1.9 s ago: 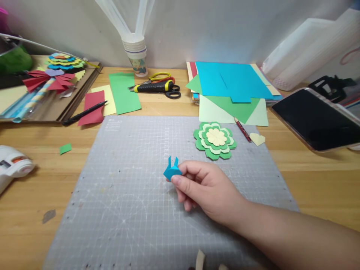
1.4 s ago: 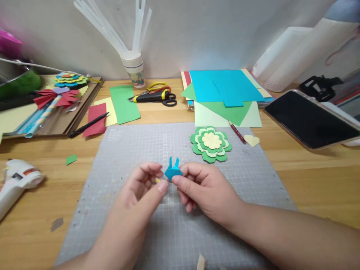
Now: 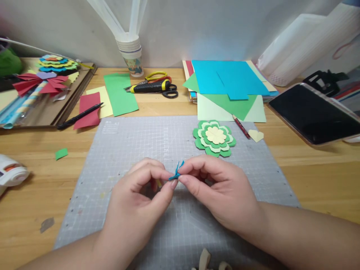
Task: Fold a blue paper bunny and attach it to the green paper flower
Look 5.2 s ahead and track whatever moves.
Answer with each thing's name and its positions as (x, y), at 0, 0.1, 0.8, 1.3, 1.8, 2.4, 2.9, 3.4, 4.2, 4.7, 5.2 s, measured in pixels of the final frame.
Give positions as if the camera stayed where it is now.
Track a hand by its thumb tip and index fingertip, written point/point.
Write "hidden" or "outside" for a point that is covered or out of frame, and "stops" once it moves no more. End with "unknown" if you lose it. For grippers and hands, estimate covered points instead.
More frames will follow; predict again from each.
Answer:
left hand: (173, 181)/(174, 185) (173, 181)/(174, 184) (176, 179)/(174, 182) (176, 178)/(174, 184) (176, 179)/(174, 184) (177, 180)/(174, 189) (172, 174)/(166, 185) (179, 181)/(172, 191) (178, 177)/(173, 189) (176, 174)/(172, 178) (175, 176)/(171, 183)
right hand: (180, 177)/(179, 176) (179, 177)/(179, 175) (179, 174)/(179, 175) (179, 174)/(178, 174) (178, 176)/(178, 176) (178, 176)/(180, 179) (183, 167)/(187, 169) (177, 177)/(185, 180) (178, 176)/(186, 181) (172, 186)/(179, 184) (173, 188)/(184, 195)

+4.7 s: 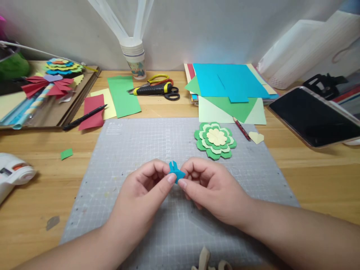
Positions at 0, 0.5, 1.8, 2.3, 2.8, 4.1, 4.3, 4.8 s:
blue paper bunny: (177, 173) (176, 177) (180, 178) (180, 176) (175, 175) (184, 210) (176, 181) (176, 180)
left hand: (178, 174)/(175, 178) (178, 176)/(174, 183) (179, 178)/(177, 186) (179, 178)/(178, 179) (174, 175)/(172, 172) (171, 202)/(183, 207) (176, 179)/(176, 186) (177, 177)/(176, 184)
right hand: (175, 186)/(181, 184) (175, 188)/(187, 195) (175, 180)/(185, 182) (178, 178)/(187, 182) (179, 179)/(185, 183) (192, 212)/(198, 216) (181, 187)/(186, 185) (179, 181)/(184, 183)

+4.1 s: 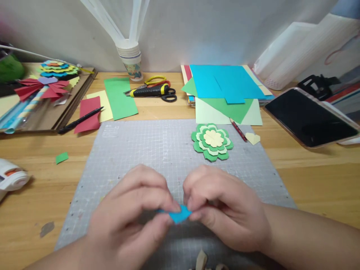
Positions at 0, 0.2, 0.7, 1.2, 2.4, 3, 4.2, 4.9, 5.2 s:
blue paper bunny: (179, 215) (172, 185) (172, 183) (169, 193) (180, 227) (181, 236) (183, 240) (169, 182) (170, 184)
left hand: (166, 207)/(178, 212) (172, 183)/(172, 190) (173, 180)/(172, 187) (162, 192)/(169, 195) (175, 228)/(180, 228) (184, 253)/(175, 236) (169, 239)/(181, 234) (174, 180)/(165, 186) (173, 187)/(167, 190)
right hand: (187, 218)/(193, 222) (176, 192)/(182, 189) (175, 185)/(180, 187) (181, 181)/(184, 183) (184, 225)/(165, 219) (188, 229)/(177, 226) (192, 229)/(183, 241) (173, 181)/(176, 186) (169, 192)/(178, 187)

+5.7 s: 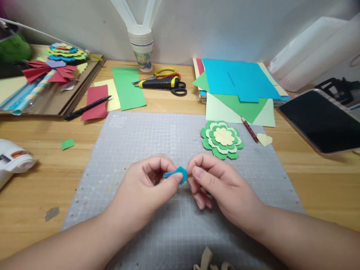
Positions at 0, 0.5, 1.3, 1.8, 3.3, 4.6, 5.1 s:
blue paper bunny: (179, 175) (183, 182) (188, 188) (187, 197) (187, 175) (186, 170) (186, 170)
left hand: (185, 174)/(175, 179) (190, 181)/(180, 186) (192, 184)/(183, 190) (193, 198)/(188, 196) (197, 185)/(193, 194) (188, 171)/(181, 174) (186, 170)/(181, 173)
right hand: (188, 167)/(189, 178) (186, 183)/(196, 196) (186, 188)/(203, 199) (194, 203)/(208, 212) (193, 176)/(200, 195) (188, 170)/(189, 179) (187, 173)/(189, 179)

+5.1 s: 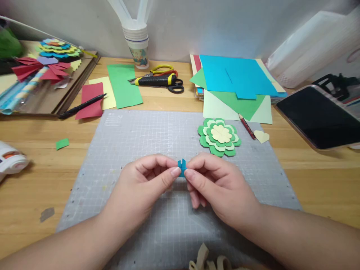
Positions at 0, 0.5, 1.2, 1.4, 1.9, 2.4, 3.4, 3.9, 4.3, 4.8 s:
blue paper bunny: (182, 169) (181, 173) (181, 172) (181, 173) (181, 173) (181, 174) (182, 176) (181, 178) (185, 166) (186, 164)
left hand: (181, 169)/(177, 171) (182, 167)/(180, 172) (181, 167)/(176, 173) (181, 166)/(177, 172) (181, 166)/(177, 172) (181, 167)/(176, 172) (181, 168)/(174, 174) (189, 177)/(180, 182) (190, 176)/(185, 182) (183, 171)/(178, 181)
right hand: (182, 172)/(184, 177) (181, 168)/(184, 175) (181, 170)/(186, 177) (181, 171)/(186, 177) (181, 170)/(187, 178) (180, 175)/(186, 178) (179, 182)/(190, 191) (178, 191)/(191, 196) (184, 174)/(191, 190) (181, 171)/(189, 186)

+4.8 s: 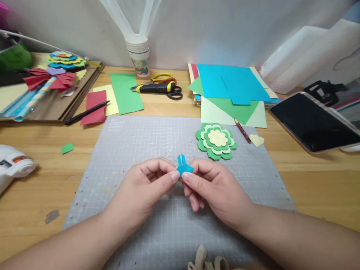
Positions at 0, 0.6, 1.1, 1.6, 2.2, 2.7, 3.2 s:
blue paper bunny: (184, 167) (185, 171) (188, 171) (189, 176) (189, 174) (188, 175) (188, 170)
left hand: (182, 173)/(177, 183) (184, 176)/(174, 183) (186, 176)/(179, 180) (188, 184)/(182, 191) (182, 179)/(179, 181) (182, 179)/(179, 185) (178, 170)/(177, 175)
right hand: (180, 173)/(188, 188) (180, 179)/(190, 186) (182, 176)/(193, 185) (181, 185)/(194, 192) (186, 181)/(203, 194) (184, 181)/(200, 192) (183, 175)/(196, 186)

